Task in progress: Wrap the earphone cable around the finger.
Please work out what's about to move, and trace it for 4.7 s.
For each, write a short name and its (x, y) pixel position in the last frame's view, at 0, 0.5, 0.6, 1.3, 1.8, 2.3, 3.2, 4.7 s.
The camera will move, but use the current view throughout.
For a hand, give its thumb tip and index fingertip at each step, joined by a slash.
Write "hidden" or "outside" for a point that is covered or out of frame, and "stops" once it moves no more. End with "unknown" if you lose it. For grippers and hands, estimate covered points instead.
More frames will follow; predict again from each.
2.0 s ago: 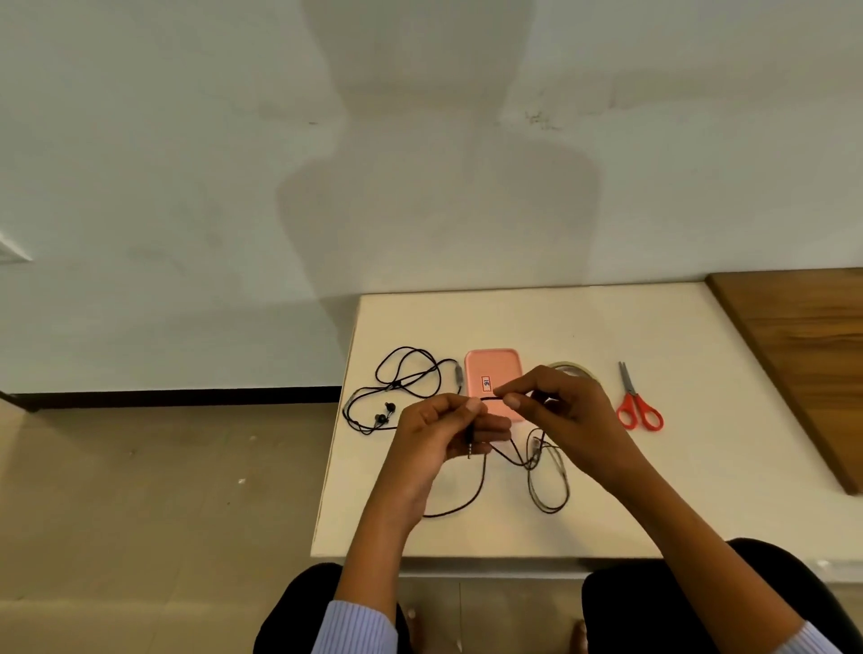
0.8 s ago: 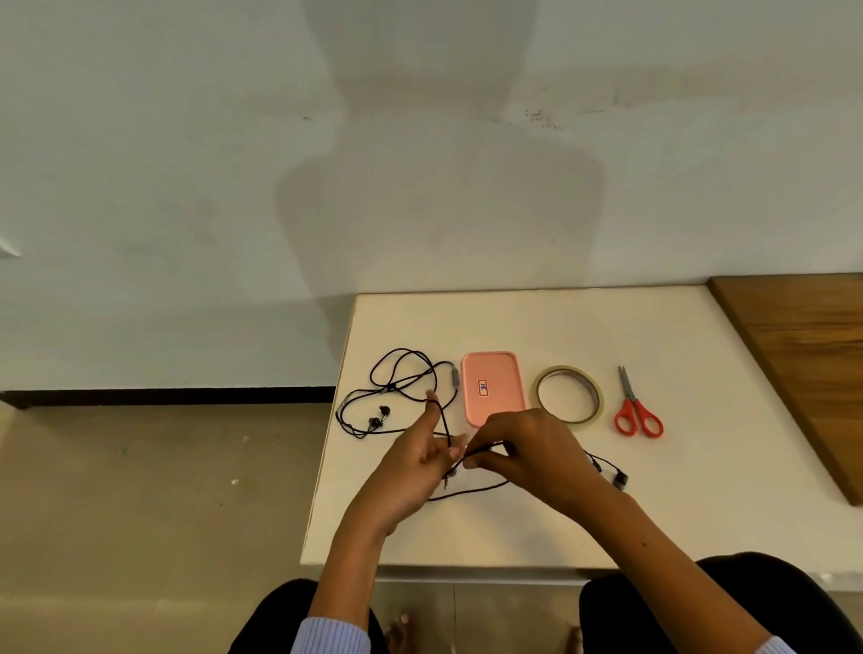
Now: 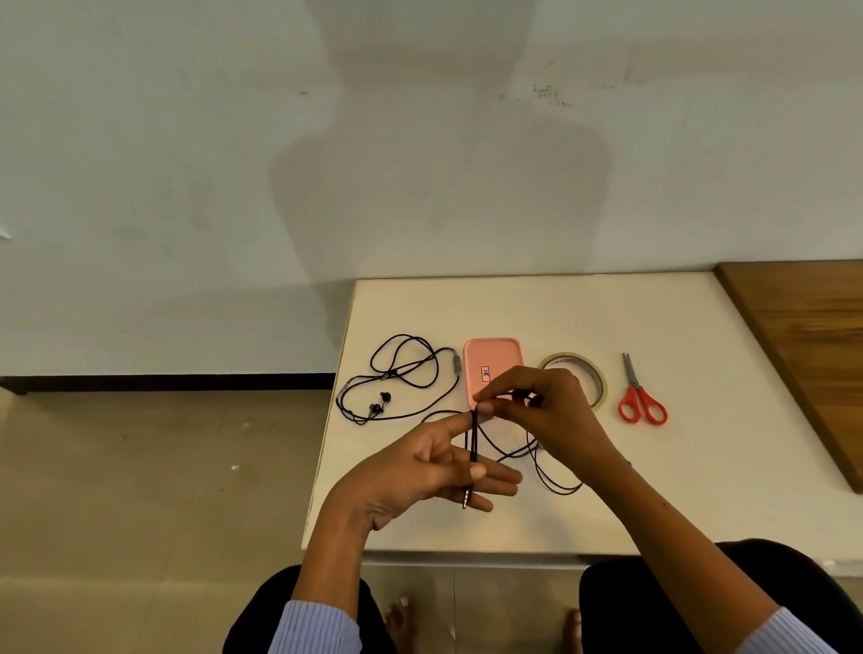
black wired earphones: (475, 445) (477, 448) (470, 431) (458, 434) (476, 450) (455, 413) (461, 456) (463, 448)
left hand: (488, 468)/(499, 408) (486, 463)/(511, 402) (481, 441)/(489, 376) (471, 445)/(445, 380) (487, 485)/(495, 414) (468, 423)/(456, 366) (473, 477)/(487, 419) (475, 468)/(485, 422)
right hand: (481, 403)/(476, 399) (487, 417)/(470, 412) (485, 427)/(465, 423) (469, 448)/(465, 440) (488, 405)/(482, 397) (477, 433)/(459, 431) (466, 410)/(470, 402) (472, 435)/(470, 419)

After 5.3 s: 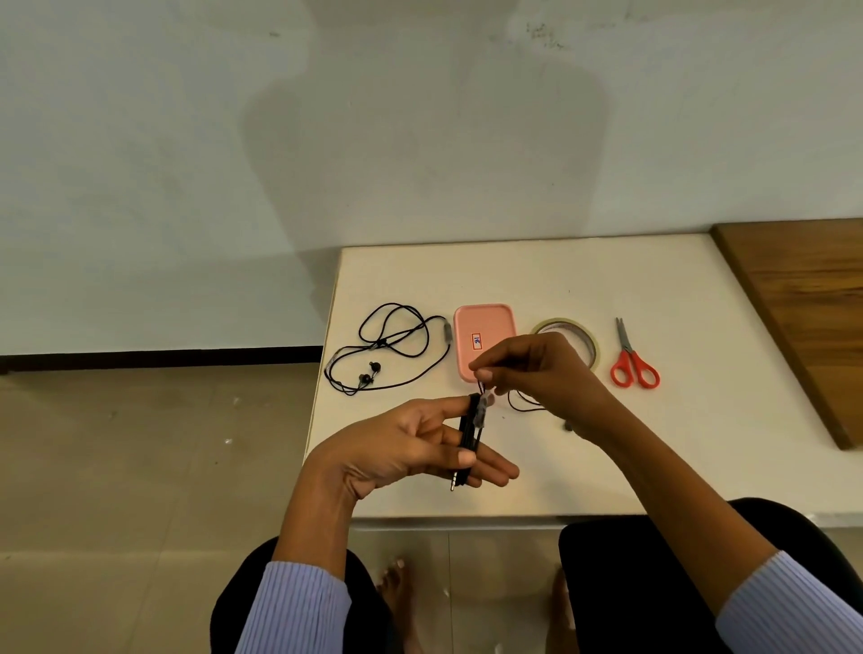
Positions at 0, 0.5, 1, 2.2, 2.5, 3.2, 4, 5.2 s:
black wired earphones: (471, 434) (450, 379) (411, 376) (447, 381) (450, 383) (455, 366) (448, 371) (439, 344)
left hand: (480, 459)/(506, 403) (455, 386)/(475, 349) (433, 380)/(419, 353) (455, 387)/(470, 347) (461, 388)/(473, 353) (453, 379)/(465, 363) (448, 377)/(470, 373) (441, 345)/(460, 336)
right hand: (478, 375)/(472, 368) (469, 380)/(448, 385) (441, 410)/(432, 408) (464, 378)/(449, 391) (468, 393)/(456, 394) (469, 362)/(467, 352) (436, 393)/(434, 368) (455, 361)/(440, 340)

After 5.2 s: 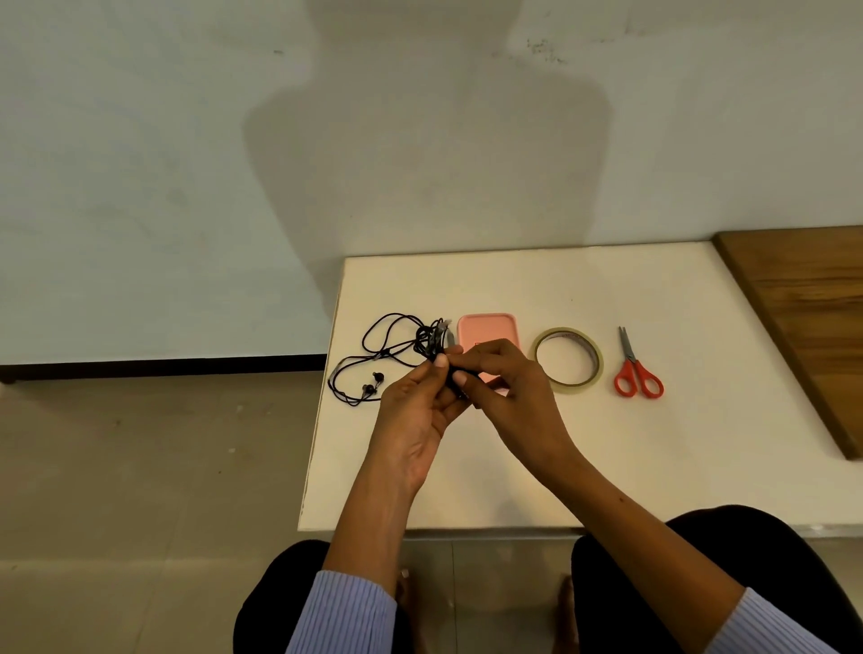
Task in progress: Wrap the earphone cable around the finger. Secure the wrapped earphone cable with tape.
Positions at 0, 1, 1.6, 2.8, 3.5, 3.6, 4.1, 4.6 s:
black wired earphones: (442, 356) (490, 385) (489, 407) (463, 407) (448, 405) (447, 405) (441, 403) (486, 409)
roll of clear tape: (565, 360) (565, 360) (549, 410) (504, 416) (498, 418) (496, 418) (490, 419) (524, 433)
left hand: (444, 357)/(462, 348) (490, 376)/(514, 378) (489, 395)/(512, 388) (465, 391)/(486, 391) (450, 384)/(467, 382) (450, 384)/(463, 383) (444, 383)/(457, 381) (490, 401)/(512, 394)
right hand: (458, 372)/(443, 351) (550, 403)/(555, 382) (554, 423)/(546, 411) (524, 431)/(506, 442) (519, 430)/(494, 430) (525, 435)/(494, 424) (517, 435)/(492, 433) (522, 405)/(511, 438)

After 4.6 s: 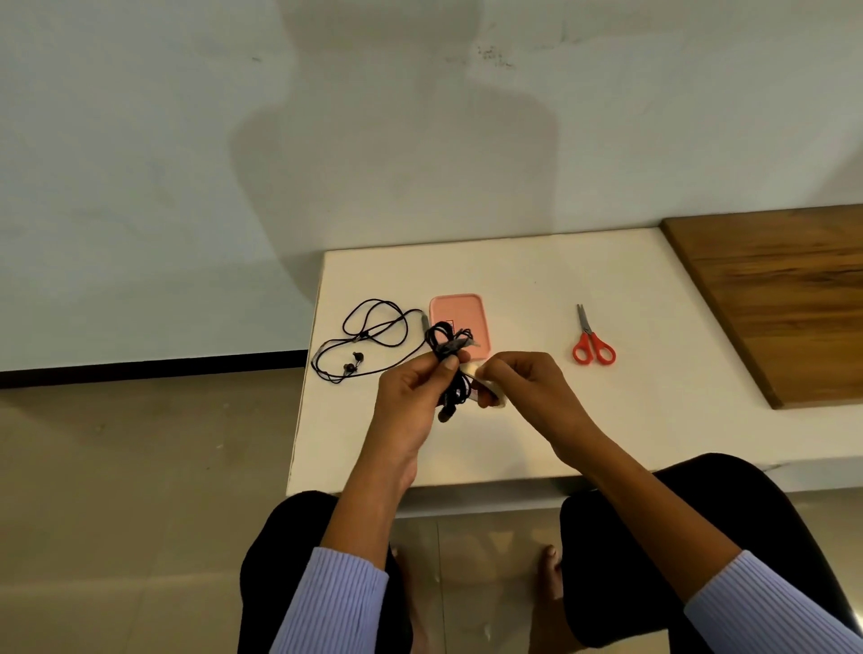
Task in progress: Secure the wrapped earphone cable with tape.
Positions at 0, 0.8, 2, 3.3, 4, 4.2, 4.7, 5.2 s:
black wired earphones: (450, 367) (452, 365) (441, 359) (446, 360) (429, 356) (423, 356) (400, 362) (410, 372)
roll of clear tape: (483, 384) (480, 388) (474, 382) (471, 382) (463, 377) (459, 377) (436, 380) (446, 385)
left hand: (454, 359)/(472, 352) (454, 354)/(469, 348) (441, 348)/(456, 340) (448, 346)/(460, 335) (431, 340)/(446, 334) (424, 340)/(438, 335) (399, 344)/(413, 341) (413, 358)/(424, 353)
right hand: (483, 364)/(473, 392) (491, 363)/(476, 392) (487, 368)/(462, 383) (483, 362)/(468, 390) (484, 378)/(450, 375) (484, 371)/(455, 378) (505, 372)/(468, 344) (476, 383)/(468, 379)

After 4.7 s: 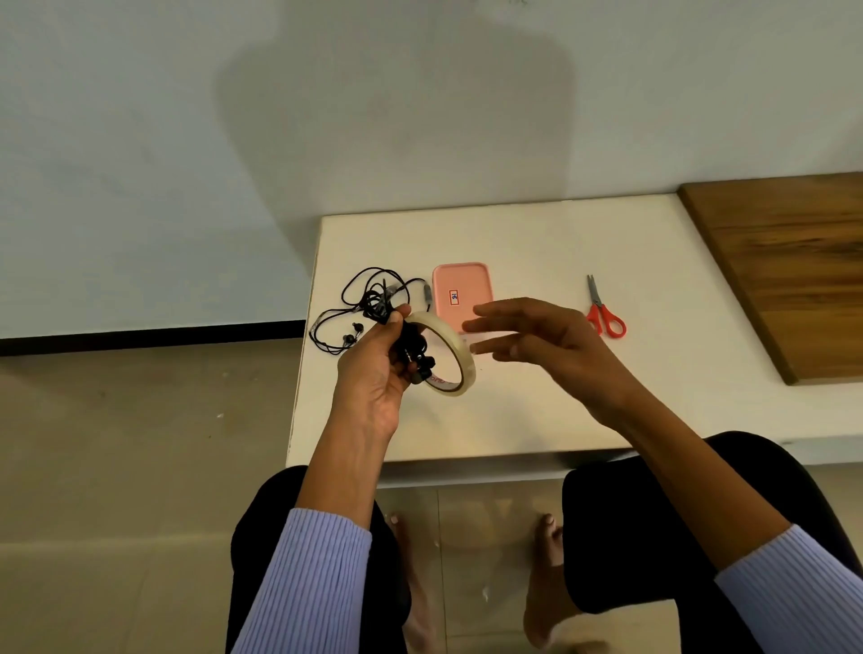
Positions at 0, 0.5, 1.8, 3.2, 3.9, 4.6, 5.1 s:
black wired earphones: (402, 334) (411, 344) (459, 342) (455, 348) (408, 339) (411, 330) (445, 330)
roll of clear tape: (440, 353) (449, 359) (485, 383) (488, 357) (485, 362) (497, 378) (514, 374)
left hand: (400, 315)/(415, 312) (415, 330)/(427, 324) (460, 336)/(485, 329) (452, 338)/(478, 336) (408, 328)/(426, 337) (408, 312)/(432, 325) (443, 314)/(479, 322)
right hand: (513, 346)/(474, 316) (482, 357)/(473, 352) (494, 353)/(505, 354) (501, 303)/(470, 333) (473, 350)/(470, 334) (489, 360)/(488, 347) (520, 383)/(505, 337)

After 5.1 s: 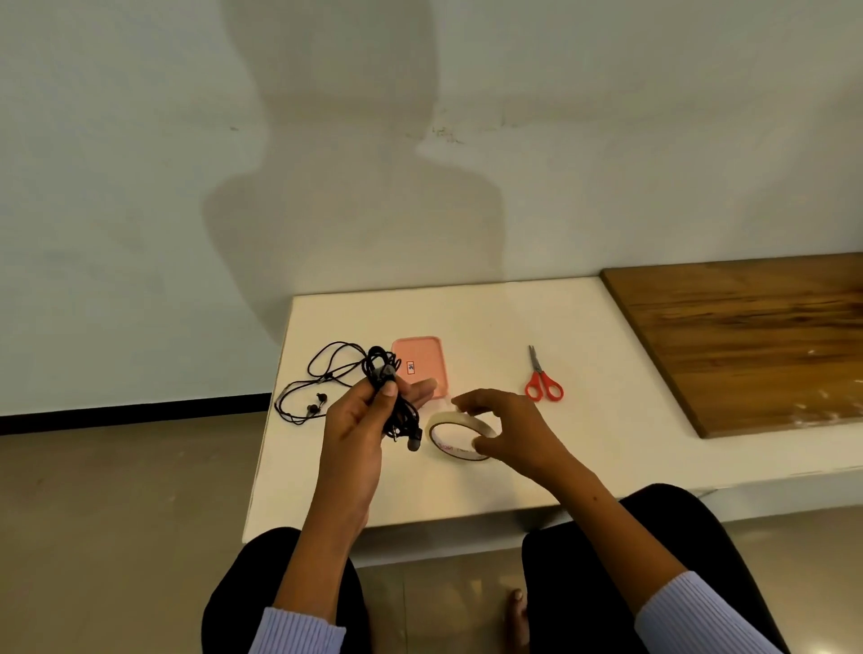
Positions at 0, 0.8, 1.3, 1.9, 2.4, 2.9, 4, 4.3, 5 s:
black wired earphones: (392, 395) (405, 391) (402, 393) (397, 393) (387, 392) (386, 393) (369, 389) (368, 390) (375, 395)
roll of clear tape: (462, 436) (460, 433) (456, 433) (456, 431) (451, 437) (449, 432) (459, 417) (480, 411) (489, 412)
red-handled scissors: (539, 375) (517, 414) (515, 420) (506, 428) (468, 456) (450, 445) (478, 417) (498, 405) (538, 379)
left hand: (392, 381)/(420, 388) (407, 380)/(433, 387) (400, 380)/(433, 386) (397, 379)/(426, 385) (390, 379)/(410, 386) (387, 381)/(411, 384) (370, 377)/(392, 385) (369, 377)/(387, 384) (376, 382)/(394, 393)
right hand: (468, 444)/(454, 402) (518, 428)/(523, 430) (517, 434)/(527, 425) (501, 441)/(513, 433) (472, 443)/(454, 477) (464, 431)/(431, 464) (463, 418)/(464, 429) (485, 402)/(490, 409) (536, 386)/(541, 394)

